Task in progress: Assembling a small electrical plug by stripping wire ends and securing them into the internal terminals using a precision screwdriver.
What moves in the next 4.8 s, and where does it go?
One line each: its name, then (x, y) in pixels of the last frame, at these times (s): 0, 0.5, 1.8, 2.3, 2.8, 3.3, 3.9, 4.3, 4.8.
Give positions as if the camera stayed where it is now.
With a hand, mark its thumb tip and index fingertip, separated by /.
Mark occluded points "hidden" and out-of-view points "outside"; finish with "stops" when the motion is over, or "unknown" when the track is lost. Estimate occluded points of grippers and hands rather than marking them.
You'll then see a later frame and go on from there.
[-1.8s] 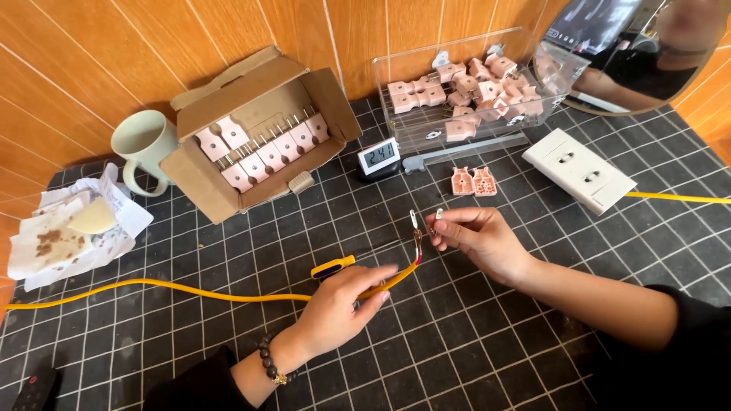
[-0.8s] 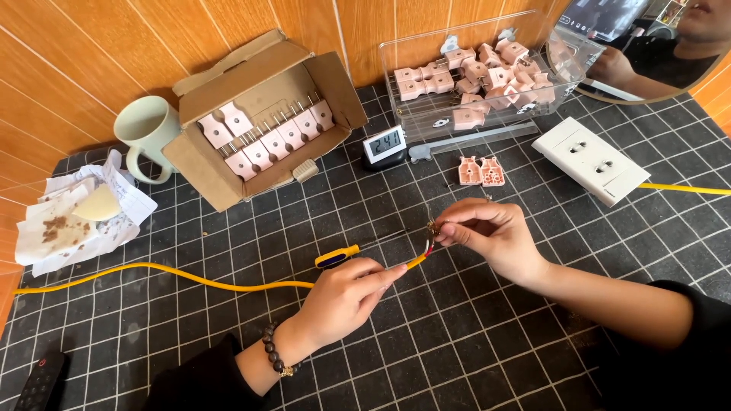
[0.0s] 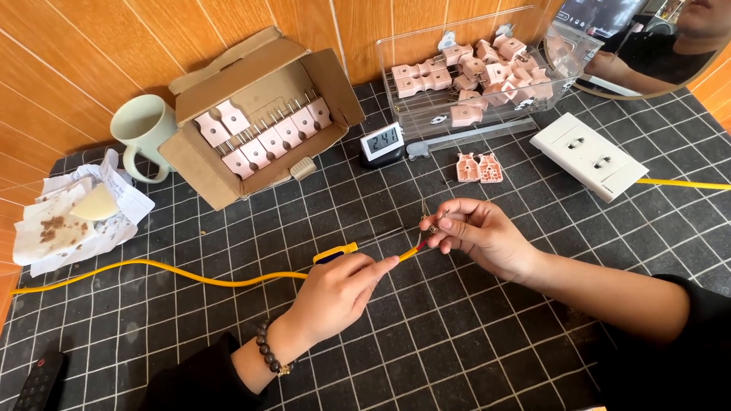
yellow cable with metal plug pins: (226, 283) (224, 279) (225, 278) (224, 277) (227, 274) (224, 283) (214, 283) (212, 289) (220, 294)
yellow-handled screwdriver: (349, 248) (350, 247) (368, 261) (366, 265) (346, 231) (332, 238) stops
pink plug base half: (490, 169) (490, 169) (490, 169) (490, 169) (490, 169) (490, 169) (501, 197) (512, 215) (424, 219)
left hand: (373, 274)/(396, 260) (338, 258)/(354, 238) (347, 274)/(370, 272) (365, 276)/(365, 258) (340, 238)/(346, 225) (386, 284)/(391, 272) (369, 254)/(370, 253) (371, 260)/(377, 256) (373, 268)/(389, 244)
right hand: (442, 223)/(436, 220) (434, 230)/(431, 226) (435, 238)/(430, 232) (435, 242)/(430, 233) (431, 233)/(428, 228) (461, 222)/(452, 212) (512, 200)/(496, 182) (521, 220)/(513, 202) (419, 216)/(406, 211)

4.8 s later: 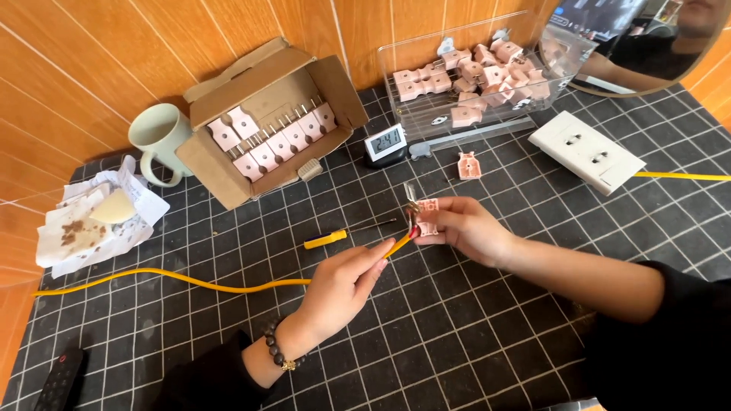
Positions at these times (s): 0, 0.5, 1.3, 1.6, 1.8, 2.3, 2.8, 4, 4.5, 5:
yellow cable with metal plug pins: (234, 290) (244, 290) (244, 297) (243, 305) (241, 307) (238, 302) (234, 304) (233, 308) (286, 316) (217, 294)
pink plug base half: (427, 217) (422, 217) (425, 226) (424, 228) (421, 233) (406, 271) (405, 275) (407, 280) stops
left hand: (379, 264)/(393, 241) (380, 267)/(396, 248) (384, 276)/(405, 254) (384, 281)/(407, 257) (382, 288)/(408, 262) (395, 263)/(401, 250) (392, 265)/(395, 255) (395, 260)/(401, 256) (409, 212)/(413, 207) (475, 180)/(480, 161)
right hand: (422, 215)/(410, 210) (418, 236)/(401, 209) (424, 226)/(405, 211) (427, 224)/(406, 215) (423, 230)/(402, 219) (393, 272)/(379, 272) (393, 280)/(378, 281) (390, 285)/(391, 292) (399, 279)/(391, 287) (403, 284)/(394, 290)

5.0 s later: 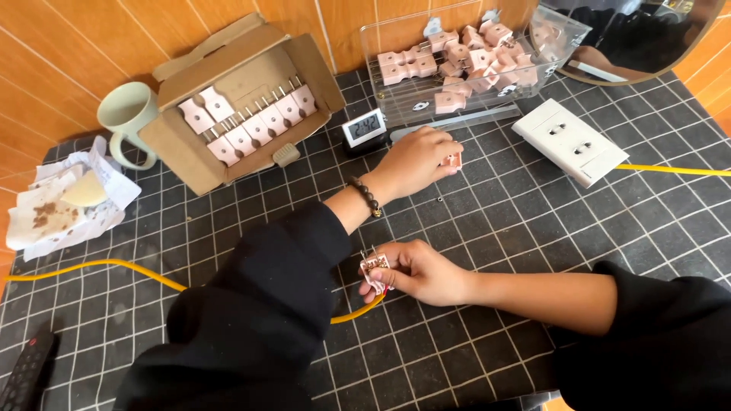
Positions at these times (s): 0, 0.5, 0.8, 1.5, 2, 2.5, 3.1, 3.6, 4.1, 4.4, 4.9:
yellow cable with metal plug pins: (171, 284) (190, 290) (201, 295) (191, 295) (193, 294) stops
pink plug base half: (376, 272) (378, 264) (377, 263) (376, 261) (381, 252) (382, 251) (384, 253) (384, 254) (385, 255) (386, 256) (376, 257)
pink plug cover half: (452, 160) (335, 228) (328, 227) (321, 244) (331, 273) (364, 265) (371, 254) (378, 253) (379, 255) (379, 256) (374, 261)
left hand: (454, 170)/(460, 151) (337, 245)/(345, 205) (341, 263)/(351, 254) (321, 250)/(333, 226) (336, 279)/(336, 259) (367, 290)/(362, 257) (367, 279)/(371, 261) (367, 278)/(376, 260) (365, 278)/(374, 260) (365, 281)/(376, 263) (374, 285)/(366, 261)
right hand: (368, 277)/(360, 282) (372, 264)/(360, 271) (371, 262)/(359, 268) (369, 259)/(356, 267) (374, 247)/(362, 255) (370, 253)/(365, 259) (380, 272)/(362, 251) (370, 274)/(359, 252) (369, 280)/(363, 245) (366, 281)/(361, 246) (363, 278)/(357, 256)

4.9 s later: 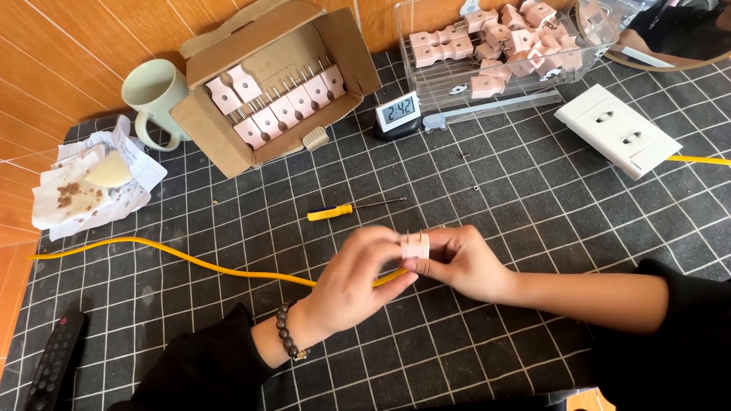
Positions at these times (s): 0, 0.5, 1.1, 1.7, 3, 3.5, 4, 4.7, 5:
yellow cable with metal plug pins: (232, 273) (230, 277) (224, 286) (224, 289) (218, 293) (219, 290) (222, 288) (222, 287) (227, 254)
pink plug base half: (417, 245) (407, 287) (396, 265) (399, 263) (399, 271) (401, 275) (410, 298) (406, 274) (432, 204)
pink plug cover half: (413, 249) (405, 289) (396, 265) (399, 263) (399, 271) (401, 275) (409, 300) (403, 275) (432, 204)
small screw: (465, 155) (465, 155) (460, 160) (408, 258) hidden hidden hidden hidden hidden
small metal nut: (475, 187) (475, 187) (475, 187) (475, 187) (470, 187) (431, 237) (413, 282) hidden hidden
left hand: (417, 274)/(409, 250) (418, 300)/(384, 300) (400, 248)/(378, 280) (398, 239)/(383, 277) (400, 253)/(382, 285) (400, 259)/(379, 289) (414, 286)/(384, 307) (411, 270)/(378, 286) (328, 216)/(335, 186)
right hand: (402, 266)/(395, 244) (406, 304)/(398, 279) (465, 165)/(462, 158) (415, 264)/(410, 256) (484, 195)/(489, 202) (428, 230)/(438, 229) (411, 293)/(400, 282) (410, 296)/(402, 276) (423, 215)/(428, 213)

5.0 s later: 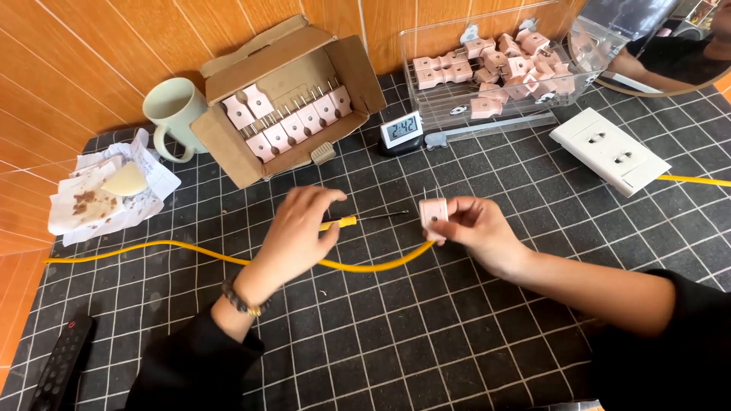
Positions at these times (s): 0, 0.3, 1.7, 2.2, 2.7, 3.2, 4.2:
yellow-handled screwdriver: (348, 220) (344, 201) (384, 251) (383, 244) (374, 243) (368, 242) (377, 251)
left hand: (334, 226)/(342, 199) (324, 213)/(341, 196) (391, 269)/(383, 262) (380, 269)/(380, 243) (370, 259)/(372, 237) (360, 239)/(368, 257) (383, 266)/(373, 245)

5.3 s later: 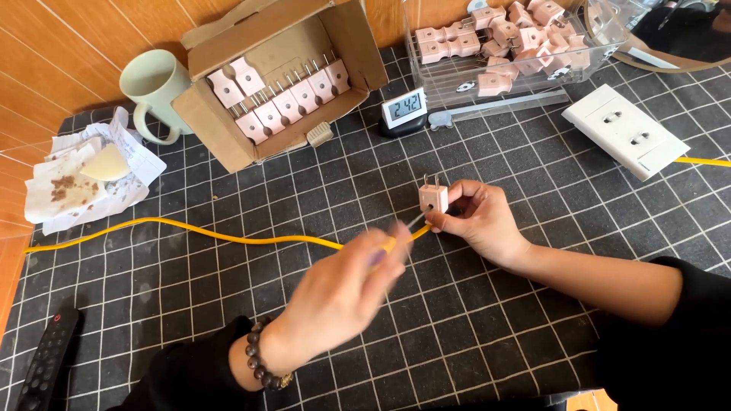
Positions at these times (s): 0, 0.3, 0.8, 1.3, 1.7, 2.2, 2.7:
yellow-handled screwdriver: (389, 243) (396, 237) (396, 238) (381, 236) (384, 238) (383, 241) (378, 233)
left hand: (396, 265)/(405, 230) (401, 271)/(400, 227) (381, 256)/(392, 240) (377, 258)/(378, 227) (378, 252)/(377, 235) (381, 256)/(378, 238) (370, 247)/(378, 222)
right hand: (428, 218)/(441, 212) (429, 216)/(437, 209) (427, 218)/(434, 210) (432, 207)/(432, 198) stops

